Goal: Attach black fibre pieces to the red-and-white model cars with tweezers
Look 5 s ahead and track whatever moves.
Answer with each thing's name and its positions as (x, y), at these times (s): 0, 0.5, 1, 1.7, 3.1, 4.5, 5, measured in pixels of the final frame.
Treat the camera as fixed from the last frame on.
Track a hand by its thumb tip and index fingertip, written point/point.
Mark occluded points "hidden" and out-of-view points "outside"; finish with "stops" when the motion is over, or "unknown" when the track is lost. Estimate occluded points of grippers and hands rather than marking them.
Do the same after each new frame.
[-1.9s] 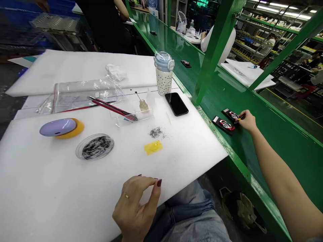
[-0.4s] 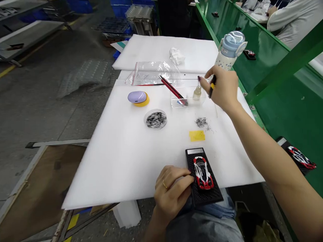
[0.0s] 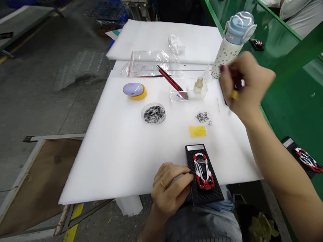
black tweezers with yellow band: (236, 89) (248, 149) (247, 150) (282, 122) (226, 100) (229, 128) (238, 163)
red-and-white model car on black base: (203, 173) (207, 178) (207, 179) (207, 176) (206, 179) (207, 177) (212, 177)
thin glue needle with dark knob: (207, 104) (217, 155) (218, 155) (232, 124) (200, 73) stops
right hand: (220, 71)/(231, 84) (225, 134)/(235, 147) (223, 137)/(234, 148) (256, 103)/(256, 117) (206, 107)/(214, 107) (207, 131)/(215, 131) (224, 160)/(232, 167)

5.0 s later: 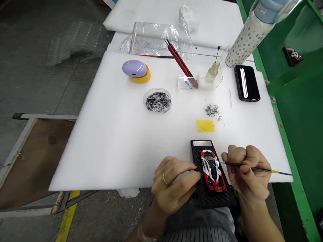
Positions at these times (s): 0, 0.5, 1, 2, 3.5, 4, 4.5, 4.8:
black tweezers with yellow band: (257, 169) (252, 167) (251, 168) (251, 168) outside outside outside outside
red-and-white model car on black base: (212, 172) (212, 172) (212, 173) (210, 174) outside stops
red-and-white model car on black base: (293, 56) (293, 56) (293, 56) (293, 56) (293, 56) (322, 80) outside (259, 165)
left hand: (195, 174)/(199, 175) (193, 172)/(197, 173) (194, 172)/(198, 173) (193, 171)/(197, 172) (176, 152)/(175, 152) unknown
right hand: (241, 164)/(247, 170) (236, 166)/(243, 171) (234, 167)/(241, 171) (234, 167)/(240, 172) outside (306, 93)/(314, 88) outside (289, 181)/(319, 197)

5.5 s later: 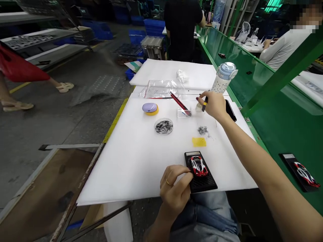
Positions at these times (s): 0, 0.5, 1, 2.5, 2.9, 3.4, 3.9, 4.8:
black tweezers with yellow band: (205, 103) (239, 141) (232, 144) (225, 120) (219, 120) (218, 121) (234, 124) (230, 126)
red-and-white model car on black base: (200, 170) (203, 178) (203, 182) stops
thin glue needle with dark knob: (204, 120) (209, 147) (209, 150) (203, 99) stops
left hand: (184, 173)/(193, 177) (186, 177)/(192, 179) (187, 177)/(192, 179) (187, 178)/(193, 180) stops
right hand: (200, 97)/(201, 99) (219, 127)/(229, 138) (213, 134)/(223, 146) (207, 123)/(210, 127) (204, 126)/(210, 127) (204, 126)/(210, 127) (216, 127)/(225, 129) (213, 129)/(222, 132)

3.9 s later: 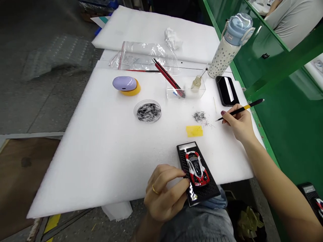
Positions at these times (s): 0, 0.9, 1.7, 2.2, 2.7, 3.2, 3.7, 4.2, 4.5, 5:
black tweezers with yellow band: (241, 110) (236, 112) (228, 128) (230, 158) (228, 159) (227, 159) (227, 158) (227, 158) (244, 157) (253, 178)
red-and-white model car on black base: (197, 171) (198, 171) (197, 171) (197, 169) (197, 169) (197, 169) (197, 169) (197, 169) (202, 169) (216, 162)
left hand: (181, 180)/(189, 182) (183, 180)/(190, 182) (183, 181)/(190, 183) (184, 178)/(191, 180) (183, 179)/(190, 180) (183, 178)/(189, 180) (183, 178)/(189, 180) (184, 178)/(189, 179) (191, 178)/(199, 182) (219, 169)/(224, 176)
right hand: (217, 113)/(227, 115) (214, 115)/(224, 119) (208, 129)/(217, 131) (217, 157)/(227, 163) (213, 158)/(223, 164) (212, 158)/(222, 164) (211, 158)/(222, 164) (212, 159)/(223, 164) (237, 155)/(239, 159) (227, 170)/(233, 165)

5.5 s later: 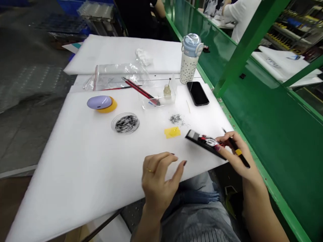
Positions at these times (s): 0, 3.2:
black tweezers with yellow band: (236, 149) (228, 145)
red-and-white model car on black base: (208, 144) (307, 159)
left hand: (180, 159)/(178, 161) (175, 171)/(177, 173)
right hand: (219, 144)/(226, 140) (211, 134)/(207, 139)

